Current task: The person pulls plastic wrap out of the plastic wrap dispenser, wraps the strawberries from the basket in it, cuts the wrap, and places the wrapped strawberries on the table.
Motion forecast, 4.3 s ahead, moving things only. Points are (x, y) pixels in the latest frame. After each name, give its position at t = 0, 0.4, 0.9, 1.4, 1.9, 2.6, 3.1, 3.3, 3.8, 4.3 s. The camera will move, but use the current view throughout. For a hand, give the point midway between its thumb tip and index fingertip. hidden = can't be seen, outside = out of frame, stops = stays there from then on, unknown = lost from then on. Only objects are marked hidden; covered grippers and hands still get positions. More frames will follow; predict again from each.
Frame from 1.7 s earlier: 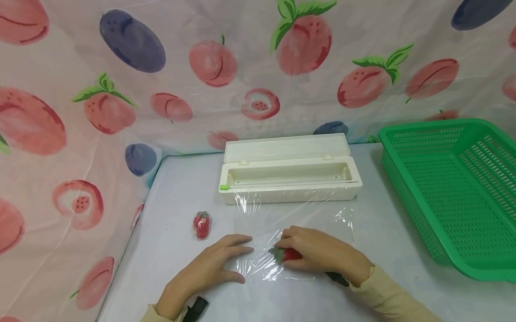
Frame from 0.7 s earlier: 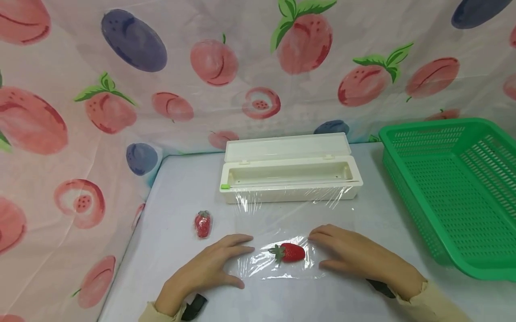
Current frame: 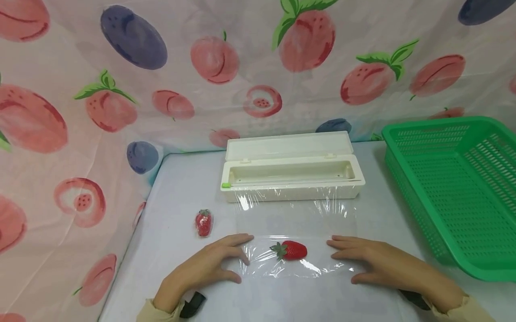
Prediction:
red strawberry with green leaves: (291, 250) (291, 250) (291, 250) (291, 250) (292, 248) (291, 240) (291, 235) (291, 233) (291, 231) (290, 228)
clear plastic wrap sheet: (296, 233) (296, 232) (296, 231) (296, 229) (295, 227) (294, 224) (293, 222) stops
left hand: (246, 274) (241, 273) (242, 263) (241, 259) (240, 254) (238, 239) (238, 229) (239, 225) stops
right hand: (341, 267) (346, 266) (348, 267) (347, 268) (347, 261) (345, 238) (342, 227) (341, 225) stops

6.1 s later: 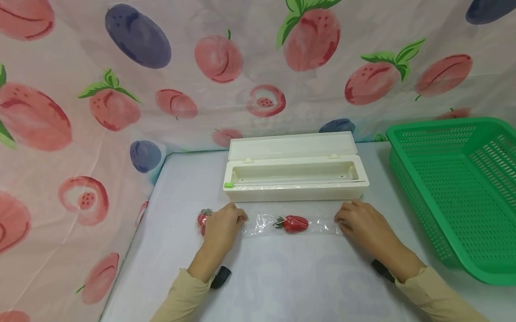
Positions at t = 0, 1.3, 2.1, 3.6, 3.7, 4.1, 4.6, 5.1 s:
red strawberry with green leaves: (293, 224) (293, 222) (292, 222) (292, 205) stops
clear plastic wrap sheet: (293, 217) (293, 215) (293, 214) (294, 204) stops
left hand: (246, 221) (249, 227) (247, 225) (247, 210) stops
right hand: (341, 224) (339, 230) (344, 227) (345, 207) (344, 205) (346, 205) stops

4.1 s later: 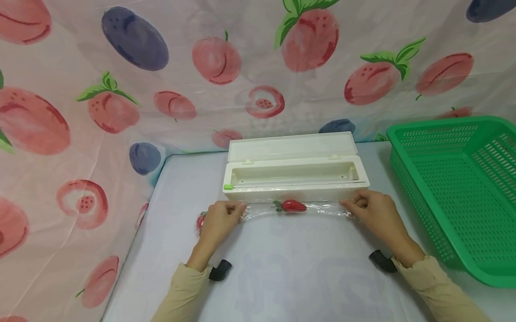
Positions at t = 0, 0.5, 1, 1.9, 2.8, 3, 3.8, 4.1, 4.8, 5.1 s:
clear plastic wrap sheet: (294, 207) (294, 209) (295, 210) (293, 209) (292, 204) (312, 200) stops
left hand: (246, 210) (246, 210) (246, 210) (242, 209) (237, 204) (234, 198) (238, 190) (237, 187) stops
right hand: (347, 207) (352, 202) (349, 204) (349, 207) (354, 196) (347, 194) (290, 189) (269, 188) (236, 186) (232, 189)

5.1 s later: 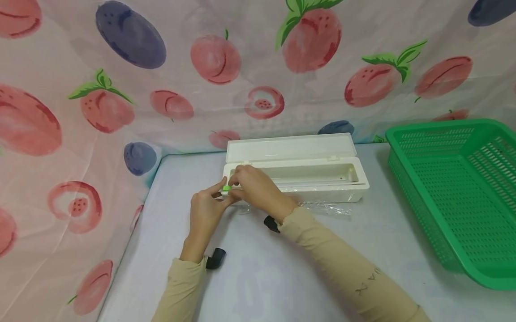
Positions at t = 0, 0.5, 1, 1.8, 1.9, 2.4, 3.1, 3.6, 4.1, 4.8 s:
small green cutter slider: (227, 189) (226, 189) (233, 188) (248, 186) (250, 186) (265, 186) (268, 186) (270, 186) (293, 185) (328, 183)
right hand: (231, 190) (228, 190) (237, 190) (252, 190) (254, 189) (267, 190) (271, 190) (275, 189) (297, 189) (332, 187)

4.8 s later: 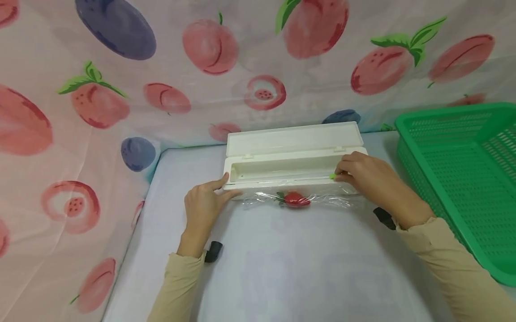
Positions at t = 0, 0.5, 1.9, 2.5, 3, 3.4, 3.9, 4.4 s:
red strawberry with green leaves: (294, 199) (294, 199) (294, 199) (294, 199) (291, 217) (292, 225) (293, 237) (296, 231)
clear plastic wrap sheet: (296, 199) (296, 199) (296, 199) (301, 215) (297, 218) (299, 228) (302, 240) (304, 231)
small green cutter slider: (333, 176) (360, 175) hidden (368, 176) stops
left hand: (236, 184) (236, 184) (237, 184) (236, 183) (230, 193) (236, 209) (238, 218) (244, 216)
right hand: (338, 180) (364, 177) (340, 194) (344, 212) (344, 214) (348, 215) (352, 218) (346, 214)

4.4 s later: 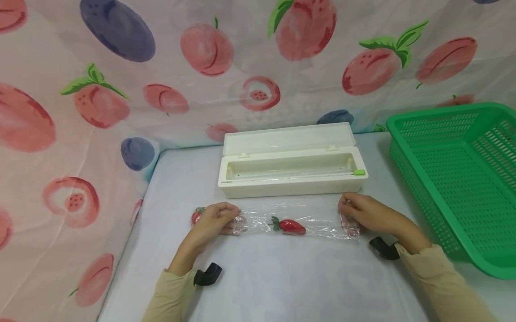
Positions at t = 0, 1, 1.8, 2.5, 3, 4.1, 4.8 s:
clear plastic wrap sheet: (293, 222) (292, 218) (292, 220) (292, 225) (289, 230) (289, 231) (284, 227)
left hand: (240, 214) (270, 218) (286, 227) (285, 228) (280, 228) (273, 228) (263, 212)
right hand: (340, 211) (312, 211) (297, 227) (297, 233) (295, 233) (297, 232) (297, 229)

